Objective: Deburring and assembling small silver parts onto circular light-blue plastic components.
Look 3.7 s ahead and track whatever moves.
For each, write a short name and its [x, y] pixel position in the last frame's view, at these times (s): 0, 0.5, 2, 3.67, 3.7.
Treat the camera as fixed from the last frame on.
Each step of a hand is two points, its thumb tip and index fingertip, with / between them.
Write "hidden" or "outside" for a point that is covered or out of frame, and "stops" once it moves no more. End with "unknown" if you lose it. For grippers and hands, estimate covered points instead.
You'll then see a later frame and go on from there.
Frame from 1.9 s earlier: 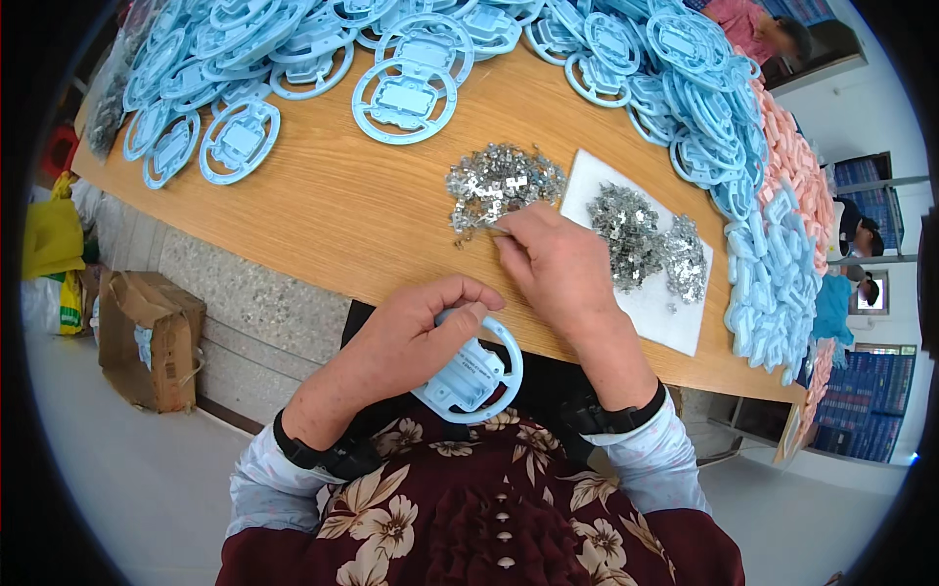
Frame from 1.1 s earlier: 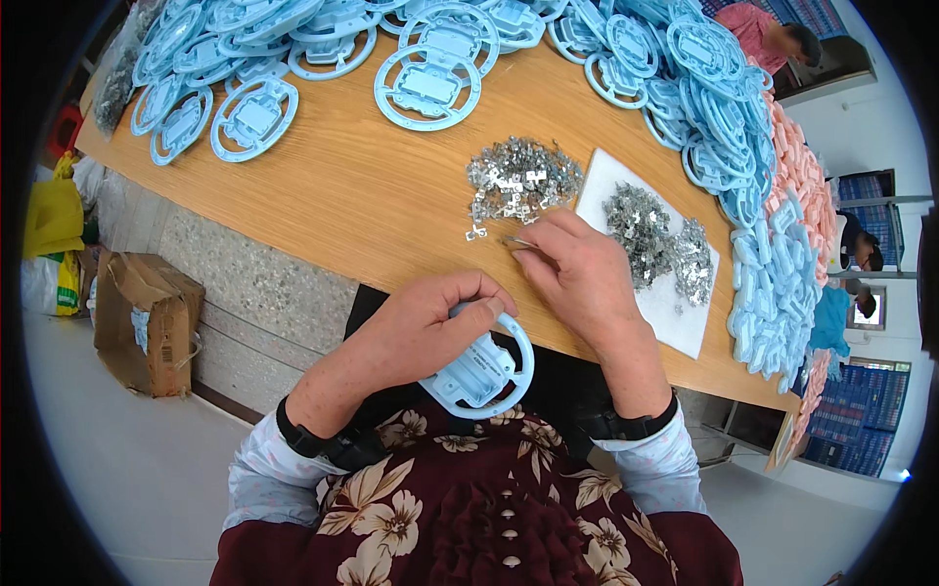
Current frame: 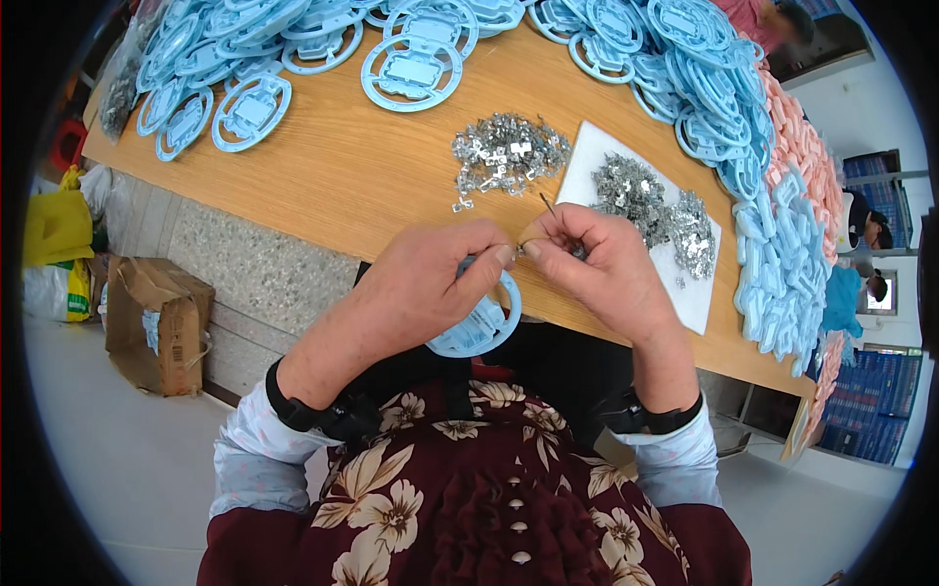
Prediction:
light-blue plastic wheel: [469, 305] [498, 305] [509, 272] stops
thin metal pick tool: [562, 223] hidden [585, 257] hidden hidden
small silver metal clip: [519, 249] [557, 253] [544, 243] hidden hidden
left hand: [504, 256]/[497, 259] [532, 262]/[523, 265] [513, 254]/[506, 226] [518, 261]/[510, 228] [517, 261]/[509, 227]
right hand: [531, 256]/[534, 249] [579, 258]/[573, 262] [552, 251]/[560, 245] [565, 275]/[558, 231] [559, 278]/[550, 234]

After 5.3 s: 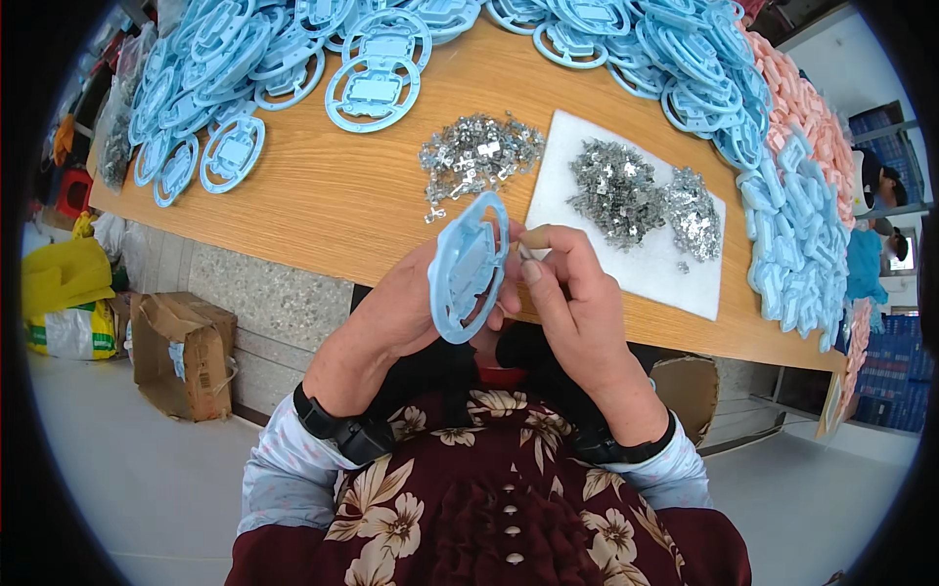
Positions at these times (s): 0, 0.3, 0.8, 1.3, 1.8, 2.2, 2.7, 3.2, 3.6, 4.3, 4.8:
light-blue plastic wheel: [471, 267] [498, 275] [498, 276] [499, 275] [478, 258] [481, 260] [495, 247] [533, 306] [524, 297] [532, 326] [536, 307]
thin metal pick tool: [531, 255] [574, 248] hidden hidden hidden hidden [563, 291] hidden hidden [592, 227] [604, 246]
left hand: [478, 240]/[517, 235] [479, 255]/[479, 220] [482, 254]/[479, 223] [483, 251]/[475, 221] [479, 232]/[514, 224] [485, 234]/[516, 213] [497, 241]/[511, 212] [536, 269]/[538, 248] [526, 253]/[531, 240] [563, 252]/[551, 269] [543, 231]/[541, 239]
right hand: [534, 263]/[530, 245] [566, 259]/[562, 238] [546, 283]/[529, 254] [546, 288]/[539, 252] [528, 270]/[523, 247] [526, 278]/[521, 251] [519, 321]/[536, 253] [614, 286]/[611, 275] [683, 276]/[688, 277] [590, 279]/[594, 265] [582, 240]/[574, 247]

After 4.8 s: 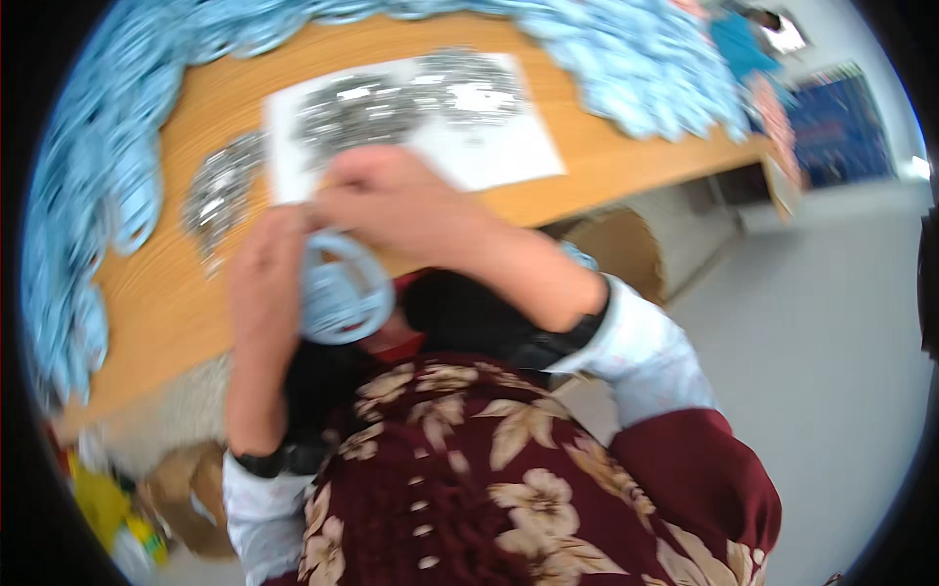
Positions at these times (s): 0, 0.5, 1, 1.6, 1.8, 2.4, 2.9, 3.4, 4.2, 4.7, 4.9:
light-blue plastic wheel: [337, 287] [336, 266] [336, 273] [338, 274] [339, 270] [345, 264] [343, 264] [343, 265] [355, 274] [321, 281] [303, 282]
thin metal pick tool: [352, 190] [377, 197] [365, 200] [337, 222] [333, 220] hidden hidden hidden [382, 205] [359, 195] [349, 223]
left hand: [290, 219]/[306, 222] [310, 248]/[311, 224] [309, 251]/[310, 225] [323, 258]/[323, 219] [321, 255]/[322, 219] [323, 252]/[324, 220] [322, 251]/[325, 218] [324, 253]/[325, 219] [324, 271]/[329, 223] [309, 253]/[343, 225] [290, 252]/[341, 233]
right hand: [317, 204]/[329, 211] [359, 231]/[375, 222] [353, 234]/[370, 225] [339, 240]/[355, 230] [337, 235]/[355, 227] [378, 238]/[351, 218] [398, 247]/[356, 225] [394, 248]/[353, 223] [378, 221]/[367, 219] [369, 214]/[359, 208] [342, 240]/[342, 222]

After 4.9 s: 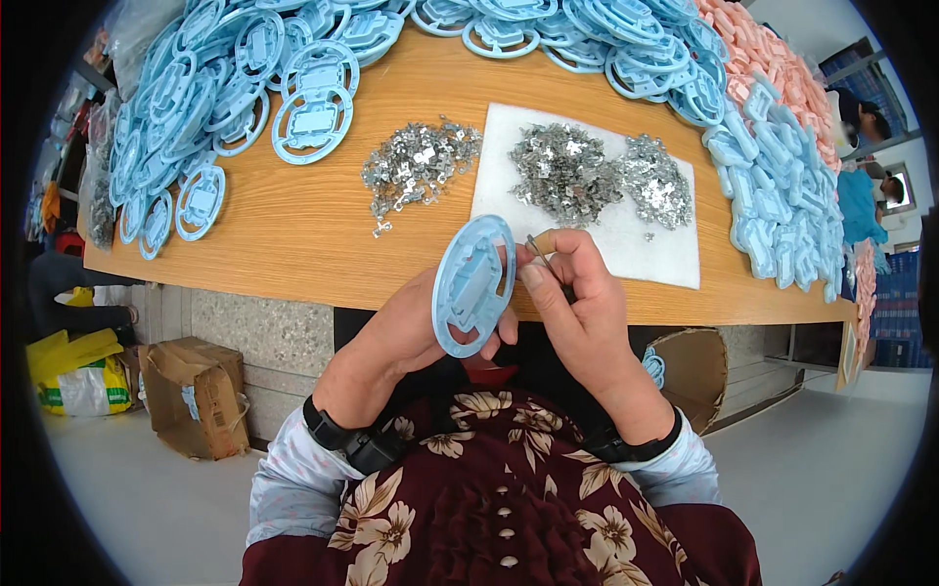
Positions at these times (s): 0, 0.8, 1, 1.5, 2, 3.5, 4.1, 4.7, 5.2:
light-blue plastic wheel: [474, 286] [472, 351] [452, 329] [469, 326] [480, 327] [491, 289] [487, 281] [485, 284] [493, 286]
thin metal pick tool: [543, 258] [582, 239] [598, 208] [587, 236] [596, 250] hidden [559, 260] [565, 248] [570, 238]
small silver spring contact: hidden hidden hidden hidden [563, 233] [535, 223] [518, 243] hidden hidden
left hand: [481, 256]/[522, 261] [459, 311]/[493, 287] [417, 309]/[454, 270] [447, 311]/[469, 272] [459, 314]/[482, 274] [506, 228]/[516, 228] [474, 222]/[486, 223] [474, 224]/[487, 226] [469, 237]/[495, 228]
right hand: [532, 270]/[535, 253] [558, 262]/[543, 260] [591, 224]/[584, 213] [579, 244]/[581, 229] [581, 249]/[578, 228] [553, 228]/[554, 230] [527, 260]/[531, 250] [525, 270]/[524, 260] [534, 249]/[518, 247]

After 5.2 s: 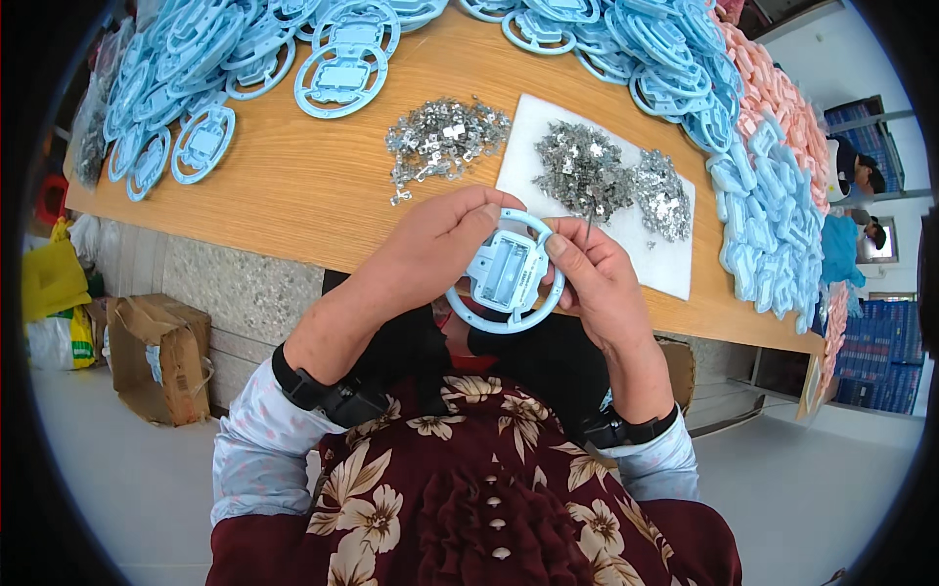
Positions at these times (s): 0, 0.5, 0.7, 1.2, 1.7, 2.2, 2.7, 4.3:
light-blue plastic wheel: [505, 271] [531, 289] [490, 263] [487, 260] [571, 290] [660, 380] hidden hidden
light-blue plastic wheel: [340, 81] [340, 81] [340, 81] [340, 81] [340, 81] [340, 81] [340, 81] [509, 287]
thin metal pick tool: [587, 234] [615, 229] [625, 239] [643, 258] [660, 278] hidden hidden hidden
left hand: [490, 219]/[512, 214] [508, 253]/[533, 224] [504, 233]/[537, 242] [489, 233]/[547, 263] [534, 259]/[570, 290] [551, 286]/[555, 283] [308, 140]/[307, 120] [513, 234]/[524, 242]
right hand: [552, 240]/[533, 236] [569, 237]/[545, 239] [540, 235]/[539, 218] [552, 244]/[542, 232] [622, 284]/[615, 285] [701, 388]/[697, 385] [691, 304]/[685, 298] [637, 251]/[641, 244]

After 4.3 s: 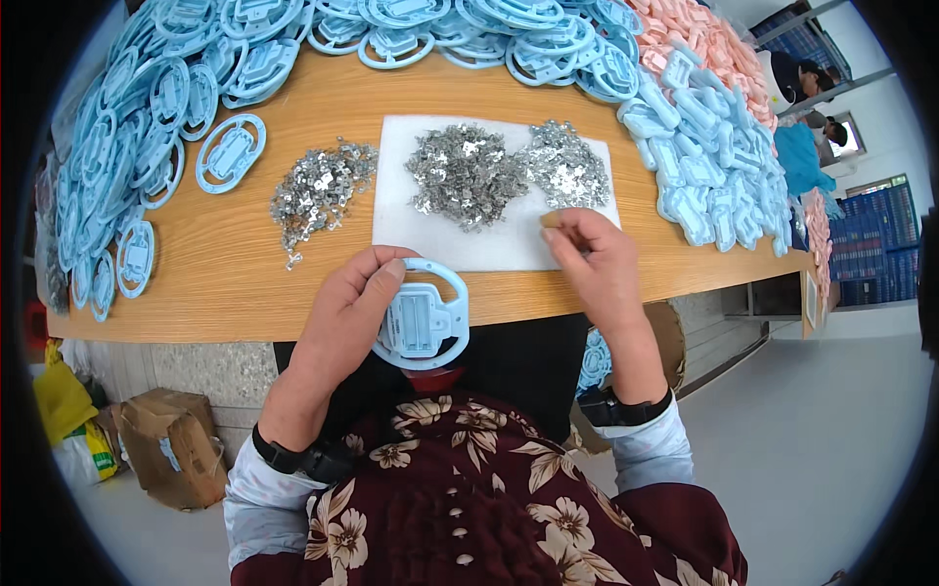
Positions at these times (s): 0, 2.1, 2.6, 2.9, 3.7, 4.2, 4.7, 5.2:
light-blue plastic wheel: [417, 314] [420, 304] [425, 276] [426, 284] [427, 284] [431, 299] [431, 330] [438, 326]
thin metal pick tool: hidden [502, 249] [507, 257] [524, 246] [465, 260] [507, 244] hidden hidden
small silver metal contact: hidden [457, 257] [477, 289] [484, 271] hidden hidden hidden hidden
left hand: [399, 264]/[418, 266] [415, 258]/[415, 251] [400, 258]/[395, 217] [420, 281]/[412, 238] [421, 275]/[417, 242] [413, 286]/[416, 241] [408, 301]/[429, 271] [410, 299]/[425, 261]
right hand: [548, 234]/[553, 225] [469, 259]/[477, 257] [478, 289]/[479, 282] [492, 278]/[493, 270] [466, 270]/[470, 258] [467, 263]/[459, 269] [454, 306]/[440, 287] [497, 272]/[503, 259]

